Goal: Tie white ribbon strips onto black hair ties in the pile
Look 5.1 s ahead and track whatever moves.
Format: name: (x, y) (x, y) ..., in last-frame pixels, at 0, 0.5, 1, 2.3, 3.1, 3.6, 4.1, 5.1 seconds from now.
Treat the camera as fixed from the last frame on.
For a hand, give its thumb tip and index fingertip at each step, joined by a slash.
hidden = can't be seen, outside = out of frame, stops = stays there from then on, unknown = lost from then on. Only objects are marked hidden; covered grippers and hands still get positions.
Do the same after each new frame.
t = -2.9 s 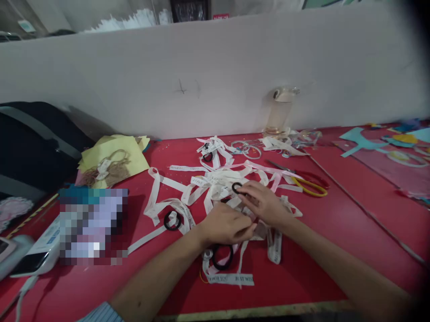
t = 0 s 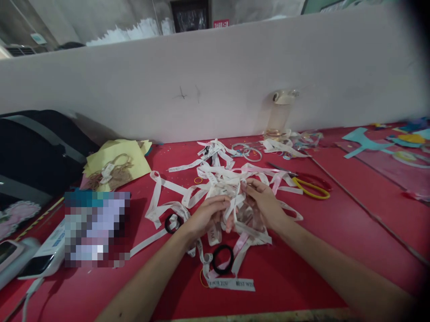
black hair tie: (232, 209) (232, 207) (234, 208) (226, 208) (229, 209) (227, 210) (226, 216) hidden
white printed ribbon strip: (234, 204) (232, 210) (227, 205) (230, 221) (205, 202) (213, 200) (217, 202) (227, 219)
left hand: (230, 204)/(236, 211) (229, 223)/(223, 227) (230, 208)/(241, 213) (248, 243)/(259, 247) (216, 191)/(235, 187) (222, 193)/(236, 194) (232, 199)/(234, 187) (248, 233)/(253, 239)
right hand: (242, 184)/(242, 187) (260, 172)/(263, 179) (257, 175)/(255, 176) (237, 200)/(227, 202) (228, 210)/(231, 214) (228, 214)/(234, 219) (229, 216)/(234, 221) (237, 202)/(223, 199)

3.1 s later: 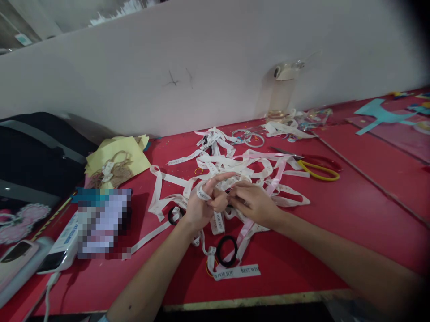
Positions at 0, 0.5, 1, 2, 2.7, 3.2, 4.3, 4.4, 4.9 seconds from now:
black hair tie: (229, 198) (227, 199) (227, 205) hidden (235, 200) (237, 204) (229, 209) stops
white printed ribbon strip: (204, 193) (212, 190) (216, 192) (228, 208) (224, 196) (229, 203) (227, 194) (225, 194) (221, 190)
left hand: (214, 181)/(234, 175) (221, 182)/(236, 182) (231, 188)/(234, 176) (249, 221)/(255, 226) (233, 192)/(238, 185) (243, 204)/(243, 177) (230, 199)/(234, 172) (228, 200)/(233, 171) (223, 198)/(227, 172)
right hand: (228, 199)/(232, 203) (229, 203)/(235, 207) (230, 205)/(236, 210) (237, 190)/(222, 189) (231, 196)/(229, 197) (237, 207)/(234, 207) unknown

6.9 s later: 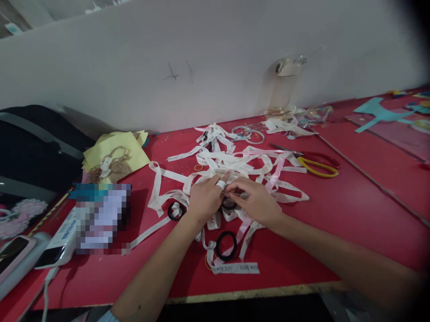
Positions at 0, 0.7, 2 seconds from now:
left hand: (221, 191)/(229, 171) (226, 190)/(228, 182) (223, 196)/(221, 196)

